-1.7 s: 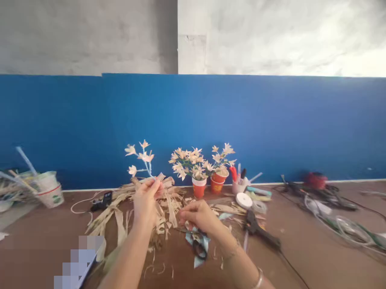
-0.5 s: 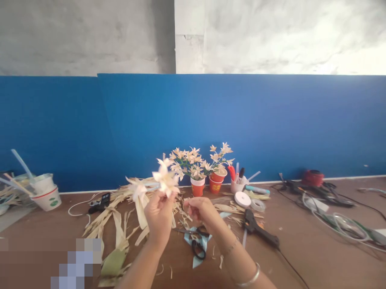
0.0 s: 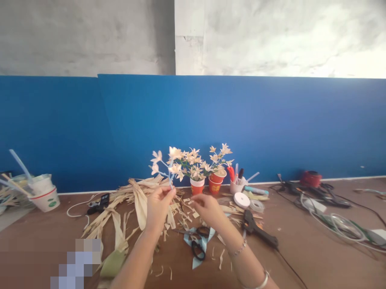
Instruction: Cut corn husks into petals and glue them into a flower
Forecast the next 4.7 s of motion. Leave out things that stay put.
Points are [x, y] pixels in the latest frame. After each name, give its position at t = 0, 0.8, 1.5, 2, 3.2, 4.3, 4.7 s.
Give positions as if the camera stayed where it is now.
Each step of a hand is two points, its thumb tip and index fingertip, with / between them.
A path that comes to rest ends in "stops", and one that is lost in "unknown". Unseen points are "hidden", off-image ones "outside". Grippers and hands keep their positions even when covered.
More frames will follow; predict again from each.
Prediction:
corn husk flower sprig with pale blue stem: [167, 166] [212, 176] [214, 140] [205, 152] [209, 156] [210, 157] [208, 151]
left hand: [176, 190]/[174, 189] [197, 208]/[195, 198] [190, 201]/[190, 195] stops
right hand: [193, 205]/[191, 204] [207, 185]/[209, 188] [210, 142]/[212, 148] [201, 156]/[203, 157] [199, 163]/[218, 155] [210, 158]/[210, 159] [207, 152]/[208, 152]

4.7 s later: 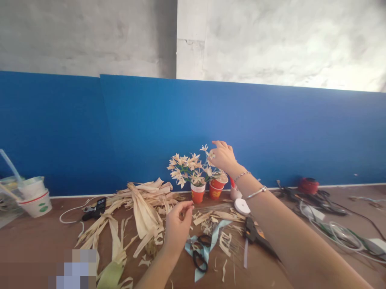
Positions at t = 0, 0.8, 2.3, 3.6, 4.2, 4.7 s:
black-handled scissors: [200, 251] [200, 251] [199, 244] [191, 234] [191, 230] [194, 237]
small piece of corn husk: hidden hidden [169, 215] [181, 219] [176, 228] [180, 227]
left hand: [191, 208]/[193, 204] [191, 208]/[194, 204] [174, 220]/[167, 223] [181, 229]/[181, 228] [181, 229]/[182, 232] [187, 234]/[187, 229]
right hand: [209, 157]/[210, 157] [209, 169]/[213, 151] [208, 247]/[200, 242] [182, 232]/[185, 221] [190, 238]/[187, 222] [184, 237]/[188, 224]

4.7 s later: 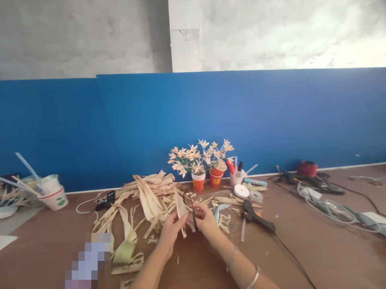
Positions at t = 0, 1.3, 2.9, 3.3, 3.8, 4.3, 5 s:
black-handled scissors: [194, 217] [188, 223] [200, 212] [188, 228] stops
small piece of corn husk: [182, 210] hidden [168, 208] [165, 208] [165, 208] [165, 207] [165, 205]
right hand: [186, 218]/[190, 208] [178, 222]/[183, 228] [190, 215]/[193, 208] [178, 229]/[178, 231] [177, 230]/[179, 232] [177, 230]/[181, 233] [180, 232]/[184, 236]

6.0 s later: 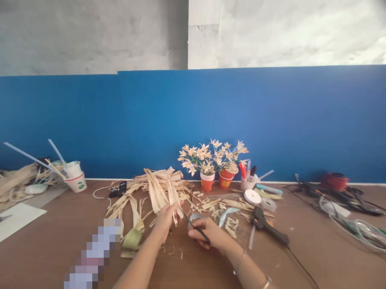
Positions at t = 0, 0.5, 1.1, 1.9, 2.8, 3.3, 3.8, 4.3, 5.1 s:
small piece of corn husk: [174, 199] [175, 199] [173, 200] [172, 201] [172, 202] [170, 202] stops
left hand: [178, 203]/[182, 203] [179, 203]/[182, 204] [180, 204]/[180, 206] [179, 203]/[179, 205] [179, 202]/[178, 204] [176, 201]/[176, 203] stops
right hand: [188, 233]/[194, 239] [188, 237]/[194, 241] [189, 239]/[193, 242] [190, 242]/[193, 245] [190, 241]/[196, 244] [189, 239]/[195, 242] [189, 234]/[196, 237] [187, 233]/[194, 236] [198, 235]/[201, 239]

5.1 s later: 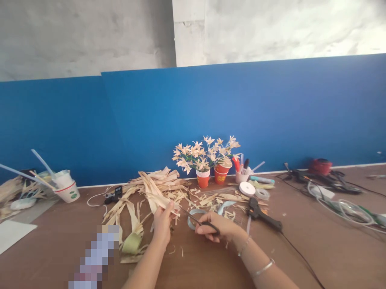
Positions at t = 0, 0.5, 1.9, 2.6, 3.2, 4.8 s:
black-handled scissors: [201, 223] [202, 224] [202, 226] [202, 225] [191, 222] [192, 225]
small piece of corn husk: [165, 202] [170, 201] [174, 203] [163, 205] [166, 208] [167, 200]
left hand: [174, 201]/[172, 202] [179, 203]/[179, 206] [180, 204]/[181, 206] [173, 201]/[169, 208] [176, 203]/[177, 209] [176, 202]/[173, 202]
right hand: [197, 232]/[200, 235] [198, 233]/[203, 237] [199, 237]/[200, 238] [198, 232]/[197, 237] [184, 225]/[187, 231] [183, 230]/[187, 233]

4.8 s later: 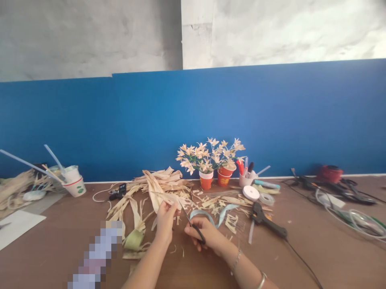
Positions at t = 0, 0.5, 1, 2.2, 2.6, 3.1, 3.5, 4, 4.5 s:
small piece of corn husk: [169, 200] [173, 199] hidden [180, 200] [181, 200] [177, 200] stops
right hand: [184, 230]/[188, 234] [185, 226]/[190, 232] [186, 227]/[191, 233] [189, 231]/[194, 235] [190, 233]/[193, 236] [190, 238]/[196, 242] stops

